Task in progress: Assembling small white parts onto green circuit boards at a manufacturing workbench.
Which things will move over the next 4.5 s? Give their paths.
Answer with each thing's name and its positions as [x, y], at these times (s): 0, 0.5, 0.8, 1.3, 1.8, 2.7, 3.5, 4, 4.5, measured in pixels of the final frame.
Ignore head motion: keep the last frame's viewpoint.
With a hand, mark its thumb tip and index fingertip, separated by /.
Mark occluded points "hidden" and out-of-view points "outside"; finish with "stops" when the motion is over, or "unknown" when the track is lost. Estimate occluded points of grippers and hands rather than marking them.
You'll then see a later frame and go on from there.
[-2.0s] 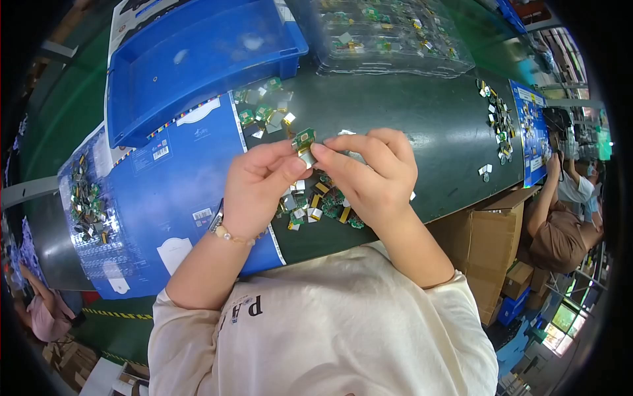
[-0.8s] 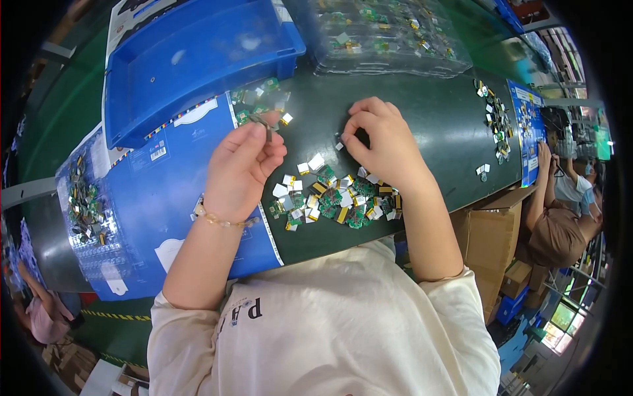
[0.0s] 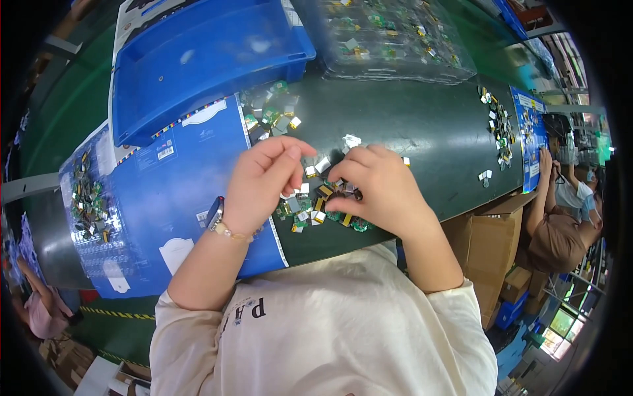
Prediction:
green circuit board with small display: [336, 190] [327, 175] [320, 163] [314, 159] [298, 144] [314, 157] [325, 159] [329, 152] [327, 154]
left hand: [297, 151]/[312, 157] [325, 177]/[323, 177] [316, 167]/[320, 162] [300, 153]/[307, 151] [290, 147]/[298, 133] [292, 155]/[311, 152] [309, 164]/[306, 159] [307, 158]/[317, 154] [303, 154]/[318, 152]
right hand: [337, 191]/[337, 180] [336, 176]/[337, 170] [329, 182]/[331, 168] [322, 166]/[322, 150] [306, 153]/[316, 143] [328, 148]/[325, 148] [333, 161]/[338, 156] [327, 159]/[332, 154] [331, 162]/[339, 157]

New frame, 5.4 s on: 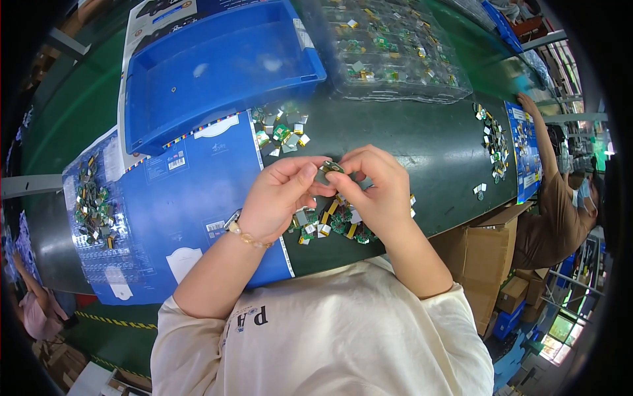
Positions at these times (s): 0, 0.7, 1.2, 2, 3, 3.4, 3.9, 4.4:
green circuit board with small display: [330, 169] [332, 170] [329, 162] [322, 156] [326, 163] [286, 141] hidden hidden
left hand: [308, 166]/[324, 163] [318, 185]/[322, 175] [310, 169]/[326, 164] [312, 169]/[323, 158] [314, 176]/[328, 167] [279, 149]/[296, 145] [256, 142]/[281, 126] [292, 153]/[319, 154]
right hand: [333, 177]/[346, 172] [333, 178]/[347, 161] [339, 174]/[347, 167] [340, 176]/[344, 170] [338, 186]/[342, 178] [365, 158]/[368, 154] [339, 185]/[338, 171] [334, 207]/[333, 189]

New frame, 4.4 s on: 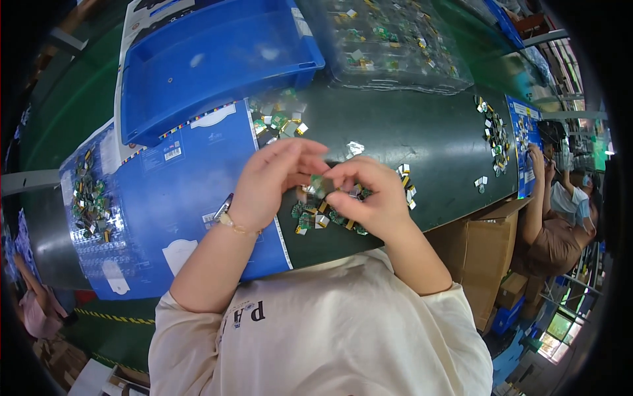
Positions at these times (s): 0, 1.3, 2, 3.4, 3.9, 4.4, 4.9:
green circuit board with small display: [318, 186] [324, 161] [328, 157] [324, 162] [343, 168] [342, 172] [339, 166]
left hand: [290, 141]/[317, 143] [317, 167]/[322, 146] [323, 171]/[327, 163] [307, 158]/[319, 155] [310, 158]/[327, 158] [301, 147]/[323, 159] [325, 178]/[328, 172]
right hand: [333, 196]/[332, 178] [330, 189]/[340, 171] [335, 181]/[339, 168] [334, 152]/[337, 154] [348, 154]/[348, 154] [347, 159]/[348, 157] [345, 162]/[344, 145]

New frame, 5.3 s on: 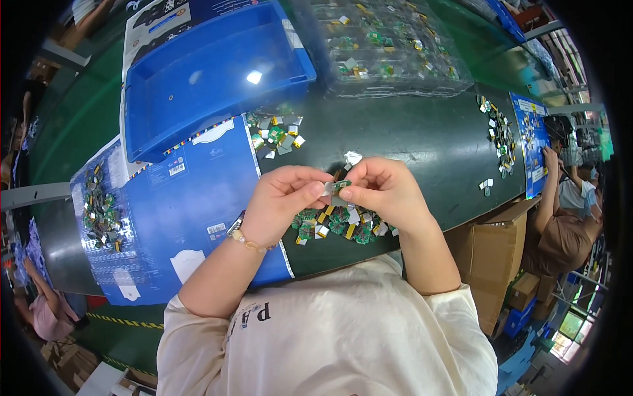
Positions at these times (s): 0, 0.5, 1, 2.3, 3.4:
left hand: [319, 187]/[325, 176] [316, 186]/[329, 181] [312, 178]/[329, 177] [311, 175]/[327, 175] [316, 184]/[321, 182]
right hand: [344, 196]/[344, 187] [338, 195]/[344, 192] [334, 188]/[340, 186] stops

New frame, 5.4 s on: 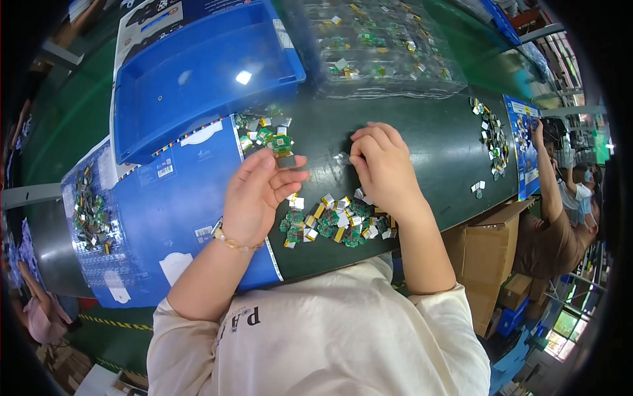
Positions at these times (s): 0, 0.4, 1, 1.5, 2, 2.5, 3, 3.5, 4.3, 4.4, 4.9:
green circuit board with small display: [283, 150] [290, 158] [265, 151] [245, 145] stops
green circuit board with small display: hidden hidden hidden [322, 209] [324, 203] [322, 188] [316, 184] [309, 172] [289, 162] [295, 167] [311, 186]
left hand: [272, 161]/[283, 152] [282, 169]/[287, 161] [255, 151]/[258, 128] [268, 159]/[286, 145] [310, 188]/[314, 201] [309, 192]/[311, 187] [303, 185]/[310, 174] [291, 176]/[305, 166] [259, 159]/[282, 148] [261, 162]/[286, 152] [285, 182]/[304, 177]
right hand: [359, 157]/[361, 152] [345, 161]/[353, 150] [312, 218]/[313, 203] [327, 219]/[322, 205] [325, 205]/[321, 176] [316, 202]/[318, 176] [320, 195]/[320, 179] [313, 185]/[318, 176] [312, 161]/[306, 152] [316, 168]/[313, 159] [332, 185]/[332, 173]

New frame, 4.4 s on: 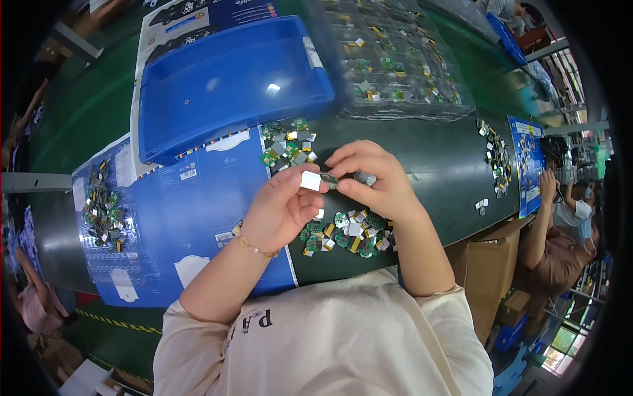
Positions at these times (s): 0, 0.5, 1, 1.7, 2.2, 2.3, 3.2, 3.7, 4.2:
green circuit board with small display: [320, 180] [334, 199] [346, 212] [348, 202] [344, 201] [345, 201] [338, 197] [337, 193] [328, 181]
left hand: [289, 174]/[312, 166] [311, 194]/[328, 190] [336, 213]/[341, 203] [326, 203]/[338, 199] [319, 200]/[334, 195] [318, 199]/[333, 194] [317, 193]/[331, 192] [326, 204]/[328, 200] [313, 191]/[323, 184]
right hand: [340, 182]/[337, 174] [353, 199]/[354, 188] [350, 217]/[356, 208] [349, 206]/[355, 202] [346, 205]/[358, 200] [345, 205]/[359, 200] [340, 202]/[360, 198] [338, 204]/[346, 185] [343, 198]/[349, 189]

